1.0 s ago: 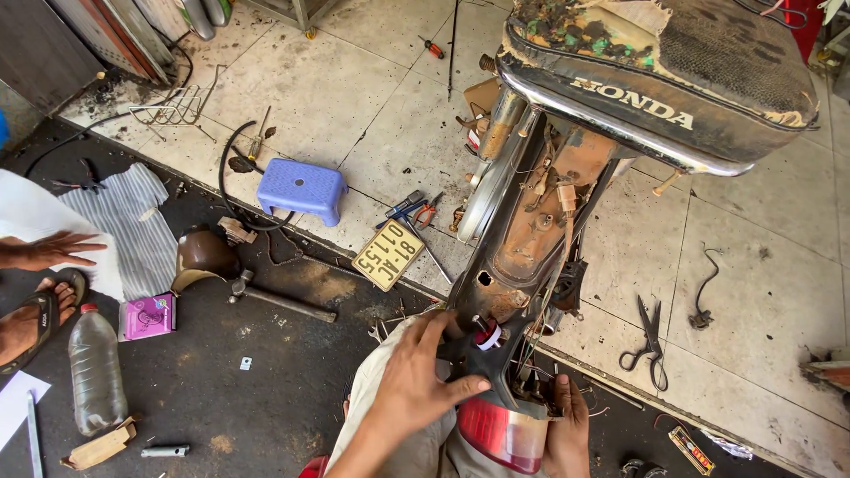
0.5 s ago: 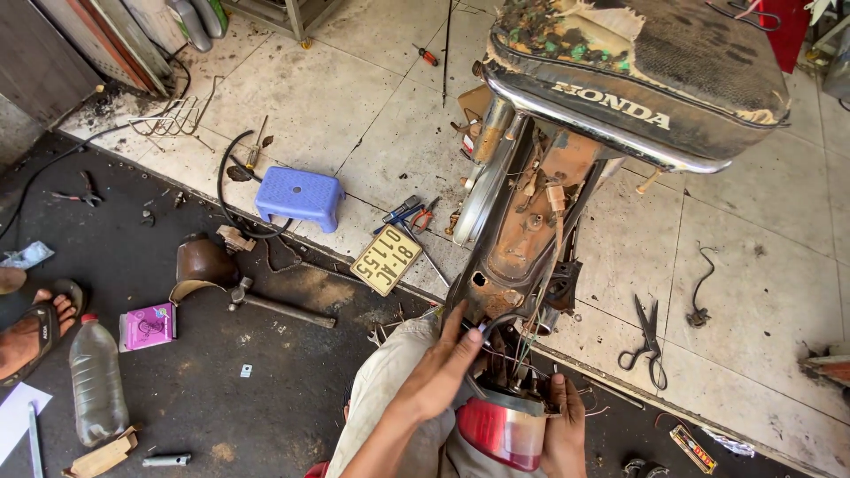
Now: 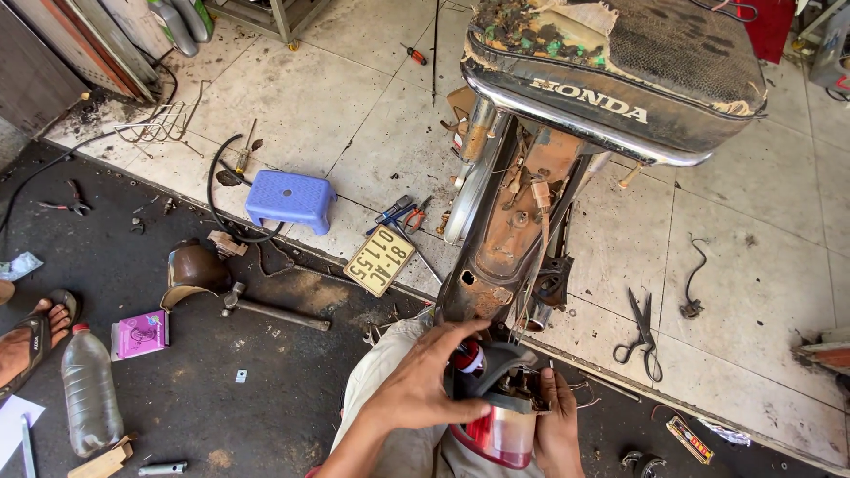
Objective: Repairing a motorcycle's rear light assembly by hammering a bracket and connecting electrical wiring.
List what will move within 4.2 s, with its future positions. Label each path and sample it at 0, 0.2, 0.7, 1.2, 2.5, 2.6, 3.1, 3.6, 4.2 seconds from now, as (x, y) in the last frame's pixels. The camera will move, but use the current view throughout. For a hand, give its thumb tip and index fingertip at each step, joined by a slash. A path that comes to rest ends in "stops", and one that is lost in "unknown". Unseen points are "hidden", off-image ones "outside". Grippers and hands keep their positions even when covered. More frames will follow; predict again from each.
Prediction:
red tail light assembly with black bracket: (498, 405) (499, 405) (492, 407) (495, 403) (512, 398) (514, 398) (504, 409) (494, 406) (497, 411)
thin electrical wires: (579, 386) (579, 386) (579, 386) (579, 386) hidden hidden (542, 370) stops
left hand: (479, 411)/(487, 324) (472, 428)/(502, 345) (450, 397)/(504, 359) (478, 400)/(430, 311) (486, 387)/(474, 348) (490, 394)/(479, 350) (477, 389)/(471, 351) (522, 408)/(449, 351) (503, 402)/(466, 355)
right hand: (550, 374)/(531, 376) (549, 375)/(533, 376) (551, 376)/(535, 381) (559, 378)/(541, 380) (571, 379)/(557, 374) (577, 382)/(561, 379) (576, 380)/(554, 383) (574, 393)/(556, 389) (573, 386)/(560, 379)

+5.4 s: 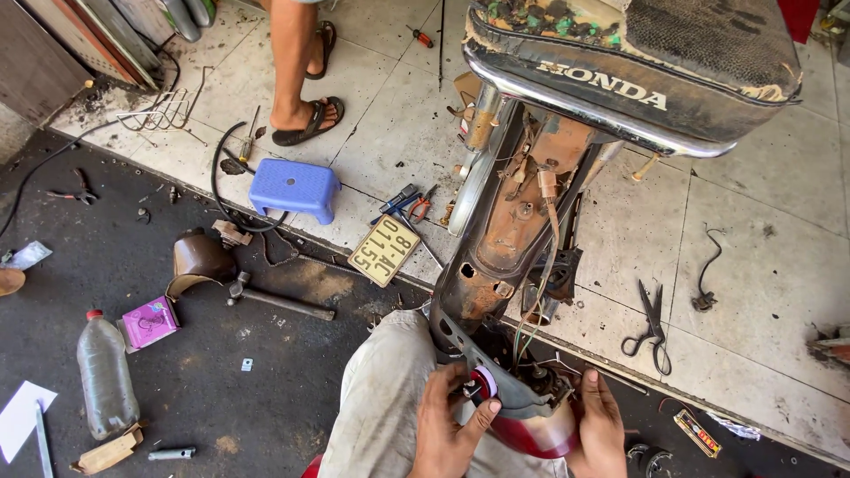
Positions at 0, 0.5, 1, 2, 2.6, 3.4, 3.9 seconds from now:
red tail light assembly with black bracket: (523, 404) (519, 412) (515, 422) (501, 434) (501, 425) (468, 411) (454, 394)
thin electrical wires: (555, 365) (551, 365) (543, 365) (519, 373) (533, 372) (510, 363) (496, 379)
left hand: (497, 404)/(467, 371) (480, 409)/(466, 379) (468, 417)/(468, 406) (458, 437)/(439, 405) (444, 406)/(447, 395) (460, 387)/(420, 333) (429, 403)/(427, 339)
right hand: (593, 376)/(574, 370) (589, 366)/(567, 371) (571, 361)/(552, 363) (541, 373)/(545, 361) (564, 377)/(570, 369) (543, 377)/(553, 366) (526, 396)/(539, 385)

